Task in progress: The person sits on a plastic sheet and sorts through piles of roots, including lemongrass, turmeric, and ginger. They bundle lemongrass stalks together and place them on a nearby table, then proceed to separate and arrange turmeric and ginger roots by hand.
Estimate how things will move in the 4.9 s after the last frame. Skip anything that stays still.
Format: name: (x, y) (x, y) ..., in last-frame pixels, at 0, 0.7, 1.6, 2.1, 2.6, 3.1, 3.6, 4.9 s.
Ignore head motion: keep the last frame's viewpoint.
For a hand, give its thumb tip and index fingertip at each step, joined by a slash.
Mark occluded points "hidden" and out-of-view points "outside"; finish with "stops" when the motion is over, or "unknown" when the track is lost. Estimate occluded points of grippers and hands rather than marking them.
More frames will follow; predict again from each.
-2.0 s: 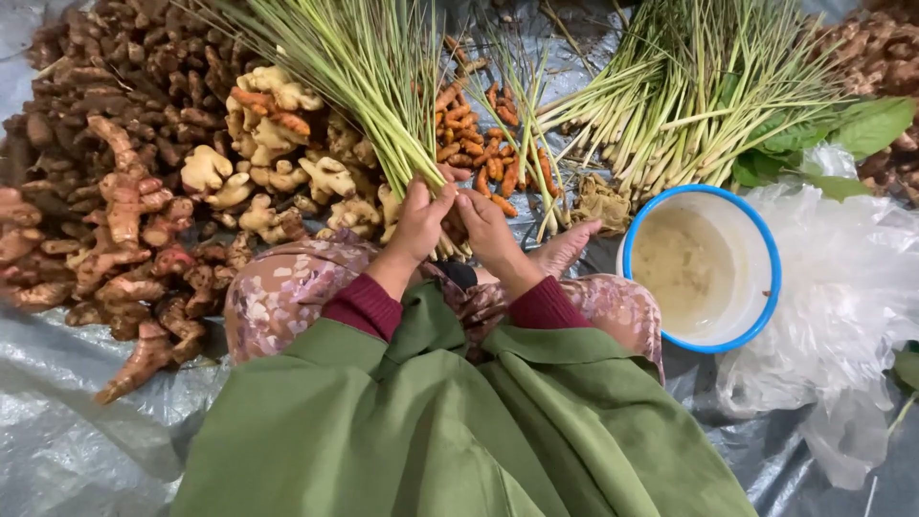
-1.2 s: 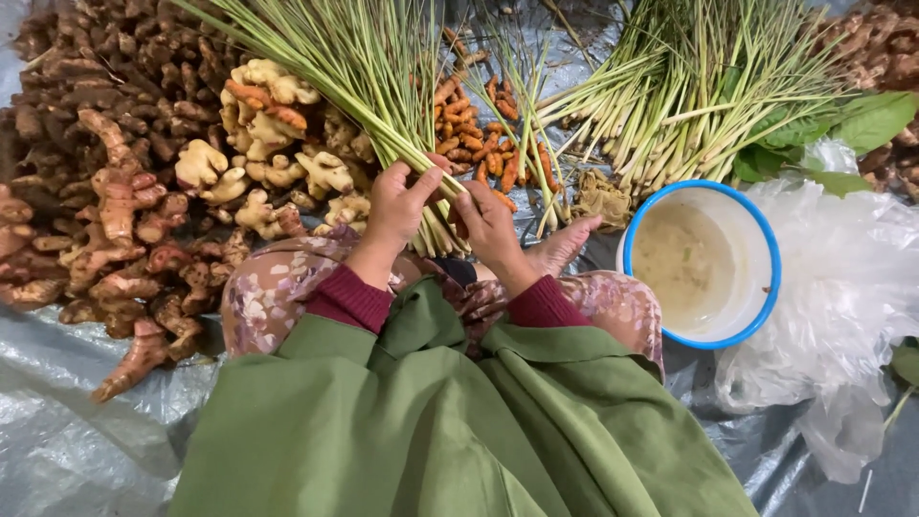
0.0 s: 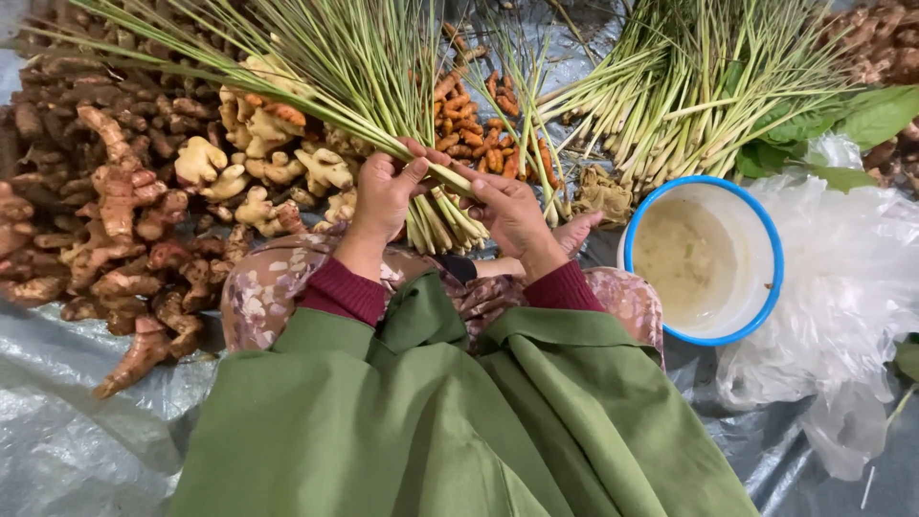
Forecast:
small lemongrass bunch: (327, 109) (325, 108) (332, 107) (299, 125) (311, 135) (256, 138) (318, 124) (395, 136)
left hand: (426, 155)/(423, 152) (424, 156)/(423, 149) (438, 160)/(435, 158) (409, 150)/(412, 150) (439, 168)/(437, 164) (394, 145)/(395, 143) (430, 166)/(428, 164) (473, 212)/(469, 207)
right hand: (475, 185)/(466, 169) (463, 189)/(456, 168) (461, 185)/(450, 179) (469, 175)/(467, 153) (532, 143)/(472, 133) (478, 175)/(478, 173) (475, 172)/(479, 170) (470, 198)/(468, 184)

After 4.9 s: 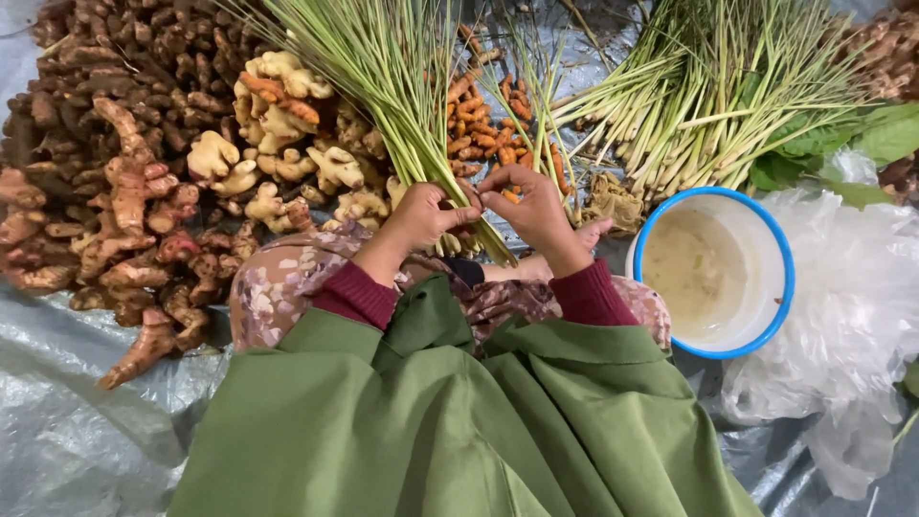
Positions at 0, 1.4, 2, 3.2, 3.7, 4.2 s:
small lemongrass bunch: (406, 132) (323, 126) (314, 165) (311, 159) (338, 131) (368, 120)
left hand: (481, 211)/(477, 206) (461, 171)/(455, 168) (432, 149)/(430, 145) (404, 145)/(411, 149) (448, 165)/(445, 164) (467, 176)/(465, 173)
right hand: (479, 197)/(478, 183) (525, 166)/(511, 168) (470, 226)/(469, 201) (498, 200)/(501, 193) (534, 185)/(535, 157) (493, 195)/(487, 170)

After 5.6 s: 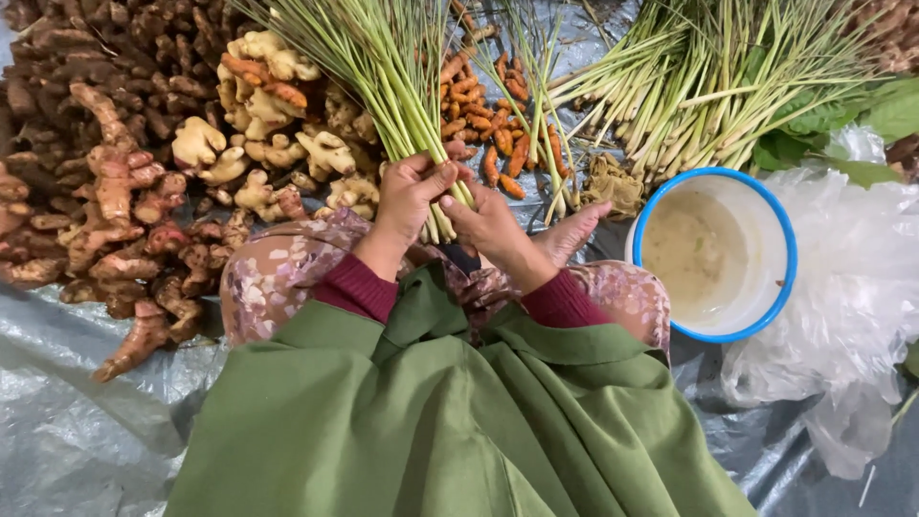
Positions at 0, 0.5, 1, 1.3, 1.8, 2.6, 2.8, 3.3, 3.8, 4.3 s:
small lemongrass bunch: (540, 102) (540, 102) (540, 102) (540, 102) (543, 104) (535, 97) (469, 93) (467, 102) (518, 116) (455, 102)
single thin lemongrass stalk: hidden hidden hidden hidden hidden hidden (508, 120) (507, 86) (571, 86) (582, 160)
left hand: (462, 163)/(460, 148) (453, 152)/(453, 156) (444, 158)/(433, 124) (421, 158)/(389, 122) (432, 150)/(389, 122) (468, 161)/(470, 142) (492, 192)/(478, 165) (476, 173)/(479, 161) (494, 195)/(497, 191) (471, 179)/(473, 169)
right hand: (441, 197)/(447, 201) (431, 196)/(442, 206) (438, 192)/(444, 203) (443, 202)/(444, 191) (541, 186)/(574, 166) (510, 177)/(519, 170) (460, 205)/(476, 192) (461, 211)/(477, 213) (536, 150)/(550, 123) (581, 158)/(577, 140)

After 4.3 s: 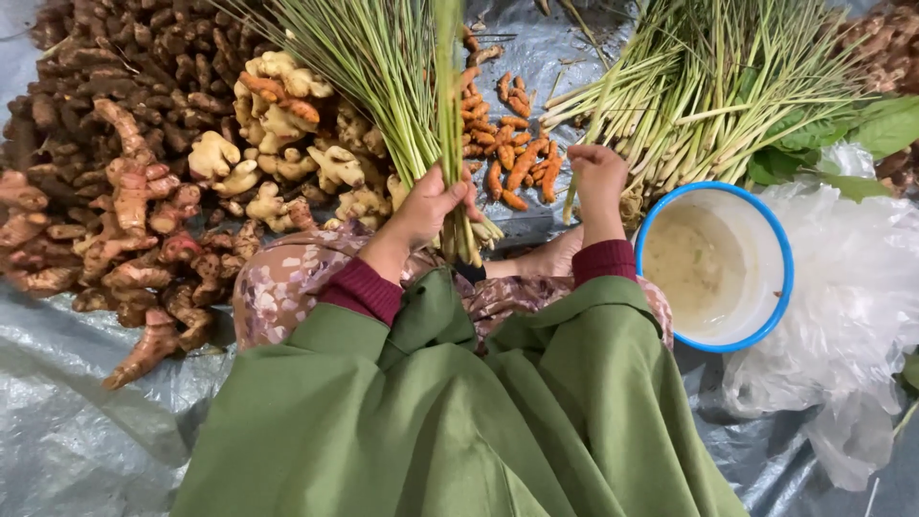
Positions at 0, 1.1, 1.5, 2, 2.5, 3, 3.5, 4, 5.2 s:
small lemongrass bunch: (451, 108) (336, 110) (331, 111) (328, 127) (335, 108) (302, 132) (262, 133) (282, 130) (383, 142)
single thin lemongrass stalk: (576, 165) (551, 147) stops
left hand: (468, 184)/(470, 174) (394, 159)/(423, 183) (396, 160)/(423, 191) (464, 207)/(470, 158) (469, 202)/(471, 177) (461, 174)/(451, 164) (402, 138)/(393, 137) (420, 147)/(409, 146) (484, 218)/(478, 210)
right hand: (575, 163)/(570, 146) (527, 176)/(464, 166) (426, 226)/(432, 213) (468, 211)/(476, 207) (479, 202)/(488, 230) (507, 151)/(489, 170) (511, 186)/(520, 178) (493, 196)/(497, 196) (503, 210)/(499, 171)

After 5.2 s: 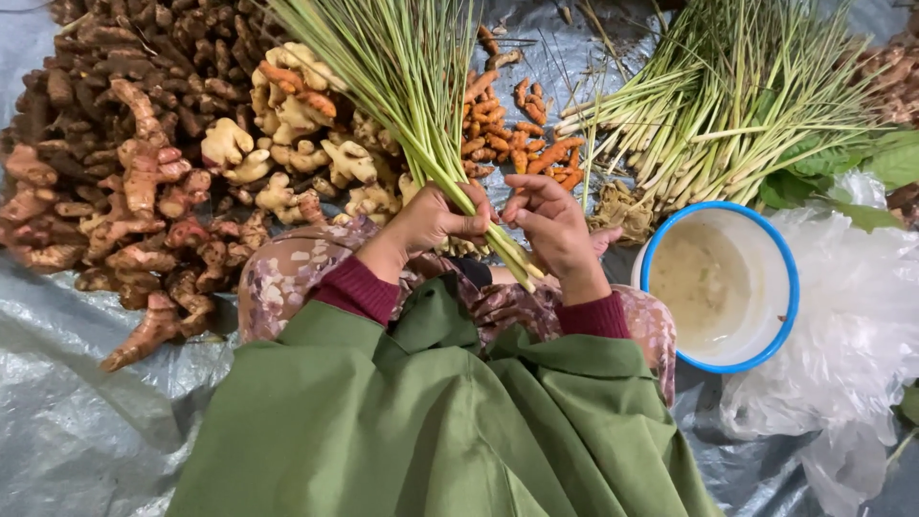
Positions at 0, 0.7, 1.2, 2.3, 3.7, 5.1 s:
small lemongrass bunch: (402, 136) (319, 141) (294, 135) (330, 130) (309, 162) (345, 124)
left hand: (495, 220)/(490, 211) (461, 167)/(452, 166) (449, 158)/(438, 158) (465, 175)/(455, 168) (448, 160)/(439, 162) (477, 186)/(467, 178)
right hand: (515, 213)/(513, 173) (580, 192)/(590, 155) (487, 217)/(509, 219) (595, 173)/(544, 154) (506, 213)/(497, 182) (566, 203)/(576, 173)

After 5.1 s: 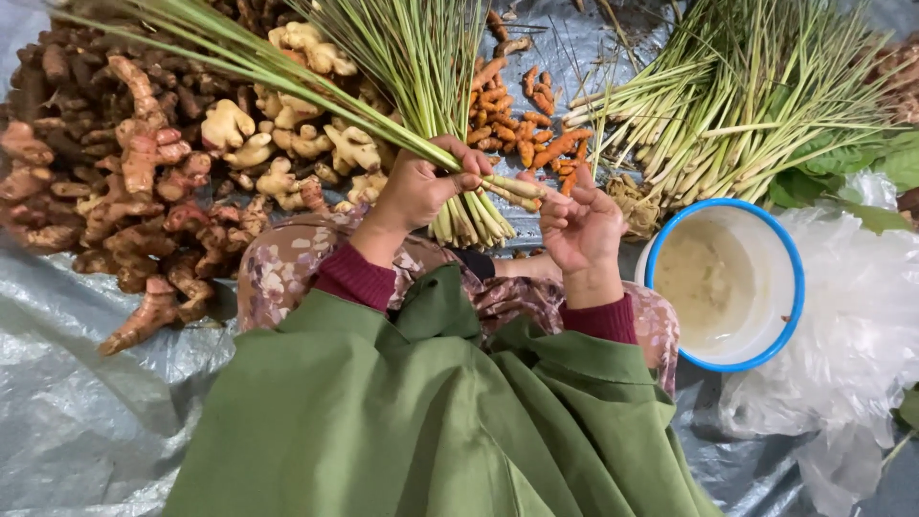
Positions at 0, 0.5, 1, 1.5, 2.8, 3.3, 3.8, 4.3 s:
small lemongrass bunch: (352, 111) (403, 105) (455, 99) (461, 107) (466, 108) (530, 71) (461, 121) hidden
large lemongrass bundle: (429, 92) (429, 92) (429, 92) (429, 92) (429, 92) (429, 92) (428, 109) (447, 99)
left hand: (486, 177)/(477, 169) (496, 194)/(493, 184) (509, 208)/(506, 164) (483, 163)/(491, 159) (494, 205)/(490, 194) (450, 175)/(401, 163) (452, 200)/(419, 182) (473, 196)/(453, 193)
right hand: (575, 196)/(585, 165) (525, 201)/(535, 148) (489, 223)/(492, 205) (457, 222)/(469, 213) (456, 229)/(463, 224) (498, 176)/(501, 176) (445, 209)/(461, 202) (482, 182)/(484, 188)

